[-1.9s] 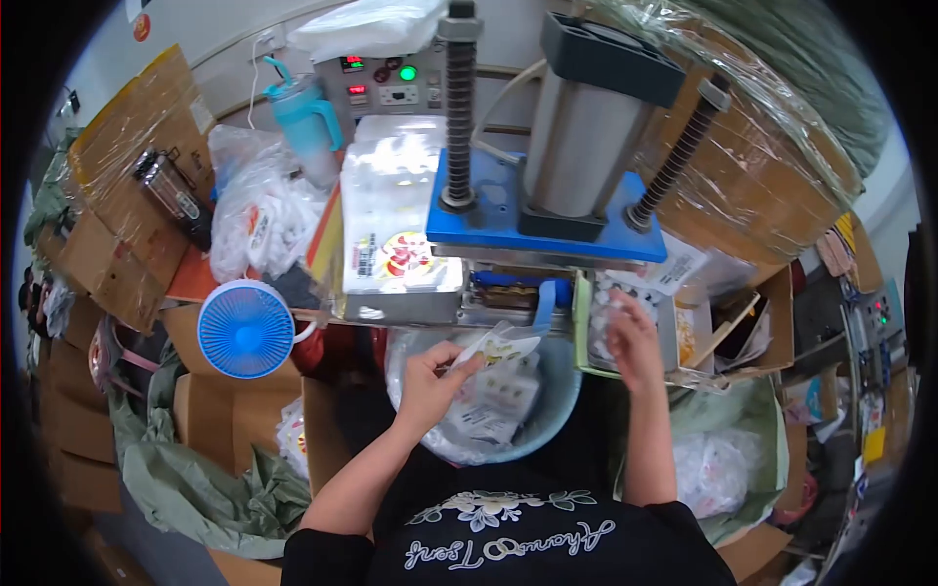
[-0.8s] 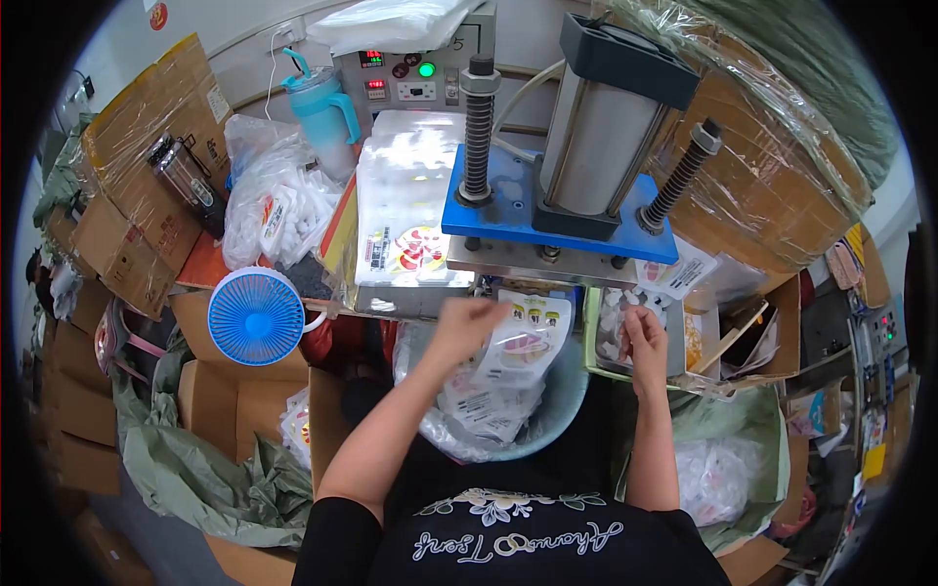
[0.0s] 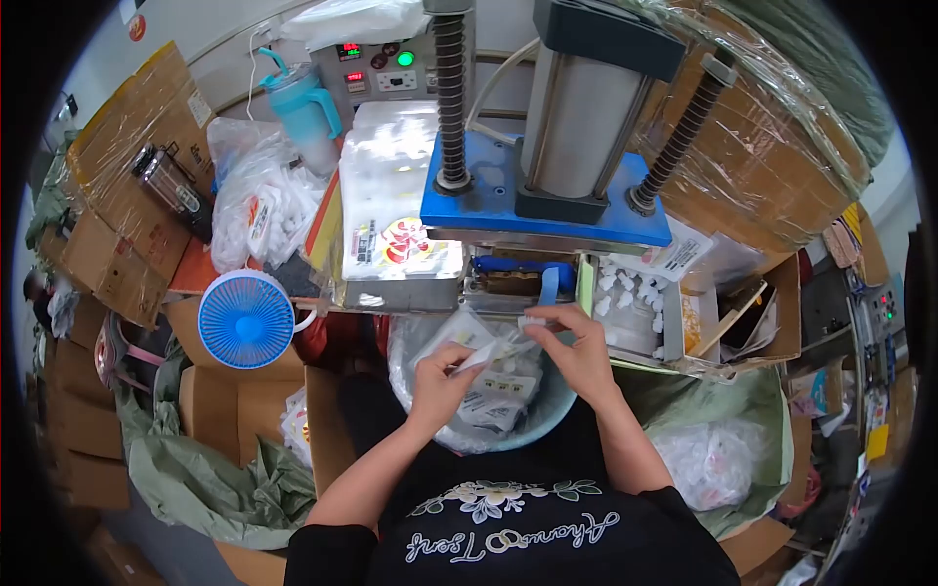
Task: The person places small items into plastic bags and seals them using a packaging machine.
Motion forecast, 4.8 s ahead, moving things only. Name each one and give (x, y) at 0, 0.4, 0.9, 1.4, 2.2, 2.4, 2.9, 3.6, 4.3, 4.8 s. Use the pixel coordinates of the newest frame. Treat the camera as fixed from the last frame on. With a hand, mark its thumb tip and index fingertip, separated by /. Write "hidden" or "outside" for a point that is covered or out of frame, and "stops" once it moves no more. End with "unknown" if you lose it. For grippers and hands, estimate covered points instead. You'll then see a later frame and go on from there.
printed plastic pouch: (472, 344) (509, 353) (514, 332) (518, 329) hidden hidden hidden hidden hidden hidden
printed plastic pouch: (402, 242) (402, 242) (402, 242) (394, 277) (493, 360) (504, 378) (504, 367) (521, 325) hidden hidden
printed plastic pouch: hidden hidden hidden hidden (402, 243) (402, 243) (402, 243) (397, 255) (500, 377) (527, 339)
white plastic spout: (531, 321) (522, 295) hidden hidden hidden hidden hidden hidden hidden hidden
white plastic spout: hidden hidden hidden (615, 293) (541, 327) (537, 328) (521, 300) hidden hidden hidden
left hand: (481, 364)/(480, 362) (499, 341)/(499, 349) (496, 299)/(496, 305) (412, 313)/(403, 277) (487, 361)/(488, 358) (496, 376)/(494, 374) (501, 351)/(499, 357) (441, 308)/(414, 261) (483, 382)/(479, 383) (514, 308)/(520, 314)
right hand: (533, 331)/(531, 312) (560, 323)/(564, 291) (604, 315)/(604, 299) (618, 305)/(618, 291) (545, 335)/(545, 315) (541, 338)/(541, 319) (561, 321)/(564, 298) (618, 317)/(615, 301) (527, 352)/(525, 341) (618, 289)/(623, 267)

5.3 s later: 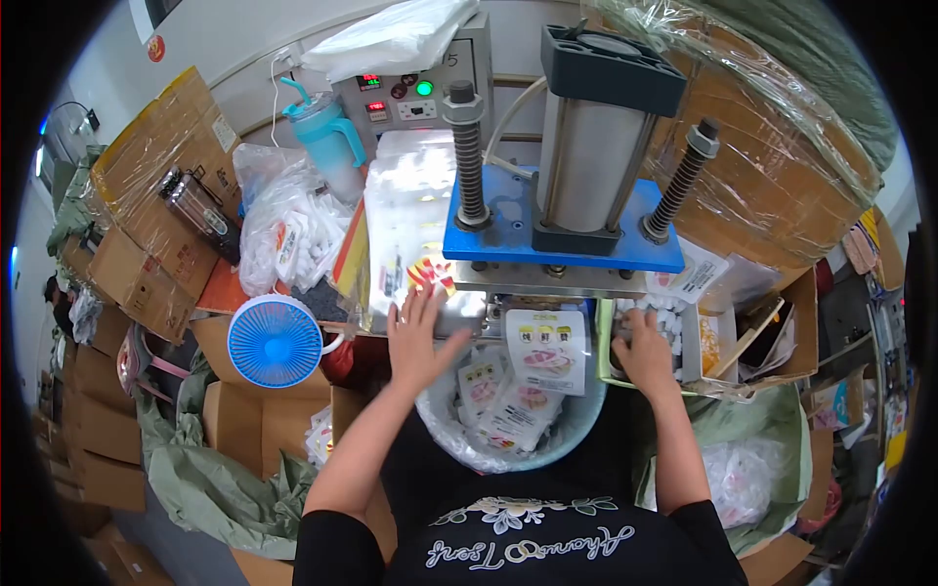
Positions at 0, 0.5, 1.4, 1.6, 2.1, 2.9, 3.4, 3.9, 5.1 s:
printed plastic pouch: (424, 281) (496, 354) (527, 382) (542, 372) (539, 349) hidden hidden hidden hidden
printed plastic pouch: hidden (422, 268) (422, 268) (422, 268) (418, 275) (519, 400) (543, 371) (539, 344) hidden
printed plastic pouch: hidden hidden hidden hidden hidden (424, 267) (424, 267) (423, 289) (530, 398)
white plastic spout: hidden (659, 320) (548, 326) (545, 300) hidden hidden hidden hidden hidden
left hand: (463, 332)/(441, 292) (478, 363)/(477, 358) (521, 378)/(518, 384) (532, 347)/(537, 352) (463, 318)/(435, 274) (502, 398)/(500, 399) (531, 334)/(536, 343) (467, 336)/(438, 290) (522, 394)/(518, 395)
right hand: (626, 339)/(631, 318) (673, 312)/(658, 308) (573, 333)/(570, 315) (664, 298)/(643, 288) (645, 313)/(631, 302) (545, 378)/(545, 366) (634, 351)/(642, 337) (627, 344)/(632, 328) (565, 375)/(562, 363)

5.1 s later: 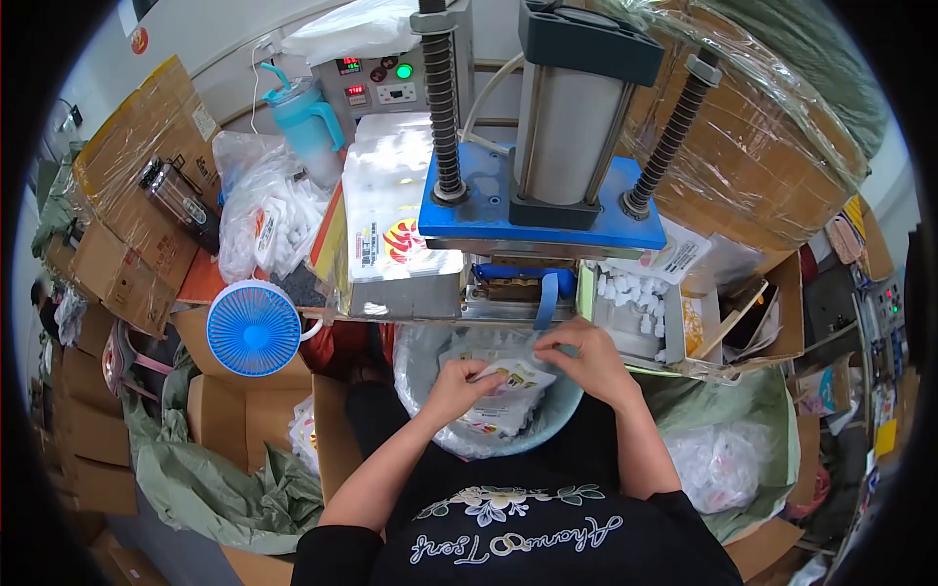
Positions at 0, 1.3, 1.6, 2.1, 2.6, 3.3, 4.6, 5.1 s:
printed plastic pouch: (511, 379) (514, 359) (514, 359) hidden hidden hidden hidden hidden
printed plastic pouch: (403, 243) (402, 267) (400, 285) (503, 368) (521, 355) (519, 332) hidden hidden
printed plastic pouch: hidden hidden hidden (404, 269) (404, 269) (401, 287) (515, 337) (515, 337)
printed plastic pouch: hidden hidden hidden hidden hidden hidden (394, 253) (440, 319)
white plastic spout: hidden (655, 288) (633, 291) (530, 330) (524, 281) hidden hidden hidden
white plastic spout: hidden hidden hidden hidden hidden hidden (621, 293) (571, 303)
left hand: (503, 375)/(499, 377) (420, 270)/(396, 239) (415, 313)/(417, 301) (499, 372)/(496, 370) (515, 326)/(519, 331) (416, 320)/(414, 314) (446, 275)/(427, 262) (442, 347)/(446, 333)
right hand: (546, 354)/(543, 343) (663, 284)/(650, 273) (648, 299)/(638, 281) (535, 326)/(533, 322) (642, 280)/(623, 271) (623, 297)/(617, 284) (633, 291)/(620, 282) (577, 306)/(573, 298)

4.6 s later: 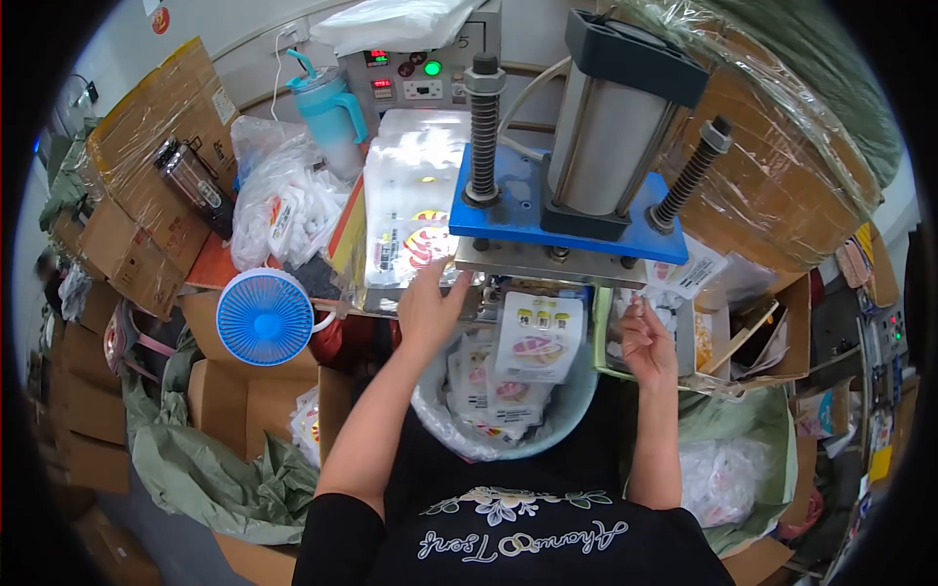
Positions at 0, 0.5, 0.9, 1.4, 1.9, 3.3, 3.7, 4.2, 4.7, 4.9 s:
printed plastic pouch: (416, 251) (460, 320) (517, 389) (538, 354) (534, 339) hidden hidden hidden hidden hidden
printed plastic pouch: hidden (419, 235) (419, 235) (419, 235) (423, 281) (531, 346) (534, 340) (534, 340) hidden hidden
printed plastic pouch: hidden hidden hidden hidden hidden hidden hidden (418, 285) (519, 360) (515, 379)
white plastic spout: (638, 305) (590, 311) (544, 358) hidden hidden hidden hidden hidden hidden hidden
white plastic spout: hidden hidden hidden hidden hidden hidden hidden hidden (569, 329) (542, 356)
left hand: (468, 276)/(448, 262) (460, 348)/(465, 335) (499, 387)/(496, 386) (529, 319)/(533, 326) (452, 328)/(438, 282) (515, 313)/(519, 319) (428, 222)/(421, 194) (442, 325)/(433, 288) (502, 370)/(498, 366) (497, 386)/(494, 383)
right hand: (650, 303)/(637, 294) (596, 315)/(592, 307) (544, 370)/(534, 353) (637, 308)/(624, 289) (634, 310)/(631, 297) (621, 319)/(623, 296) (638, 303)/(636, 300) (666, 298)/(654, 296) (571, 327)/(570, 323) (549, 356)/(545, 349)

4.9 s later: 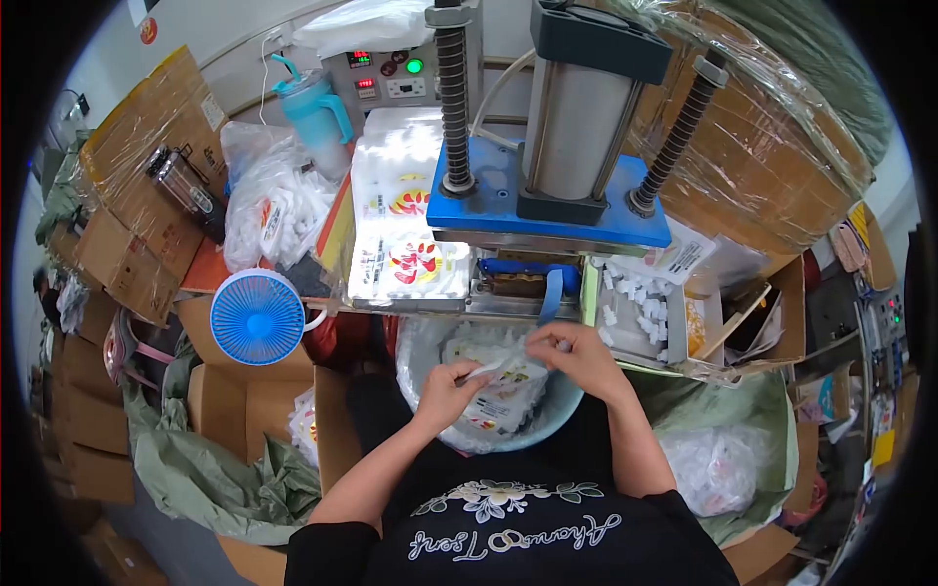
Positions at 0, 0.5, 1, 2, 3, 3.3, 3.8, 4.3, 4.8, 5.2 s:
printed plastic pouch: (504, 369) (526, 346) (524, 324) hidden hidden hidden hidden hidden hidden hidden
printed plastic pouch: (409, 265) (409, 265) (405, 280) (519, 348) (520, 353) hidden hidden hidden hidden hidden
printed plastic pouch: hidden hidden hidden (407, 262) (463, 330) (493, 364) (514, 375) (528, 341) (524, 328) (524, 328)
printed plastic pouch: hidden hidden hidden hidden (408, 263) (408, 263) (408, 263) (408, 263) (408, 286) (487, 339)
white plastic spout: (529, 344) (529, 273) hidden hidden hidden hidden hidden hidden hidden hidden
white plastic spout: hidden hidden (618, 284) (526, 277) (523, 299) hidden hidden hidden hidden hidden
white plastic spout: hidden hidden hidden hidden hidden hidden hidden hidden (626, 295) (563, 309)
left hand: (486, 376)/(484, 375) (514, 315)/(521, 327) (440, 325)/(430, 282) (512, 318)/(514, 324) (477, 352)/(474, 351) (486, 370)/(483, 370) (504, 371)/(502, 372) (516, 303)/(522, 311) (433, 324)/(420, 286) (481, 358)/(477, 357)
right hand: (535, 345)/(532, 338) (637, 284)/(615, 272) (634, 288)/(617, 281) (608, 298)/(605, 278) (565, 313)/(562, 297) (521, 353)/(516, 349) (531, 352)/(528, 342) (610, 337)/(614, 312) (640, 294)/(626, 286) (568, 315)/(568, 302)

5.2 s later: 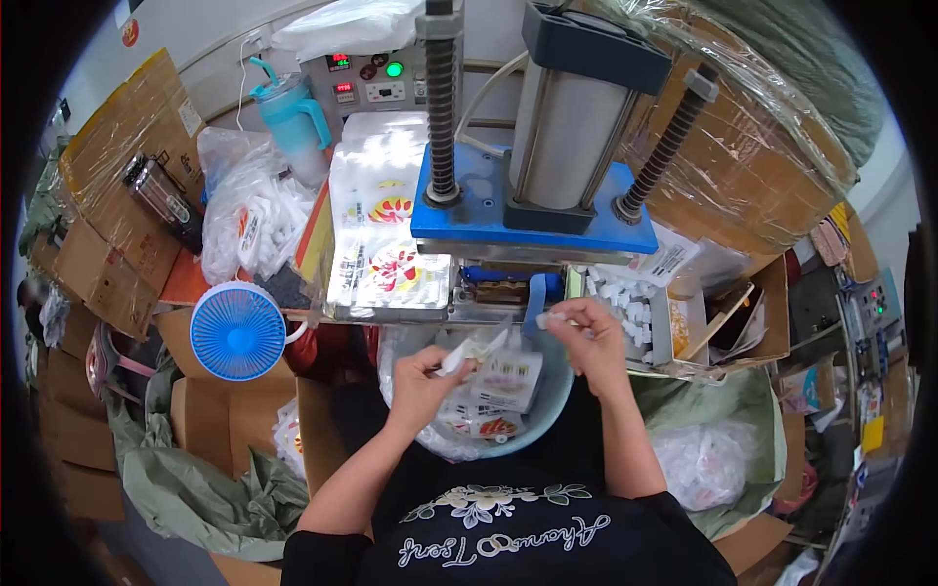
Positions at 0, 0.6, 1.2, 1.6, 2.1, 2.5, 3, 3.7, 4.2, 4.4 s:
printed plastic pouch: (473, 350) (499, 360) (510, 338) (510, 338) hidden hidden hidden hidden hidden hidden
printed plastic pouch: (388, 272) (388, 272) (389, 276) (438, 333) (491, 370) (509, 349) (507, 337) hidden hidden hidden
printed plastic pouch: hidden hidden hidden (389, 270) (389, 270) (389, 270) (386, 300) (492, 368) (496, 378) (504, 358)
white plastic spout: (550, 318) (509, 297) (514, 292) (517, 289) hidden hidden hidden hidden hidden hidden
white plastic spout: hidden hidden (592, 296) (554, 309) (509, 322) hidden hidden hidden hidden hidden
white plastic spout: hidden hidden hidden hidden hidden hidden (606, 302) (526, 347) (519, 329) (508, 284)
left hand: (467, 367)/(462, 367) (497, 347)/(496, 349) (435, 308)/(406, 263) (452, 351)/(448, 350) (484, 362)/(482, 366) (499, 309)/(503, 316) (396, 328)/(392, 307) (485, 376)/(484, 375) (487, 376)/(484, 381) (497, 330)/(501, 333)
right hand: (554, 323)/(554, 310) (556, 315)/(561, 286) (606, 306)/(602, 290) (564, 313)/(560, 302) (532, 339)/(532, 309) (630, 318)/(638, 301) (612, 314)/(614, 299) (526, 358)/(520, 333) (530, 346)/(525, 323) (585, 320)/(591, 292)

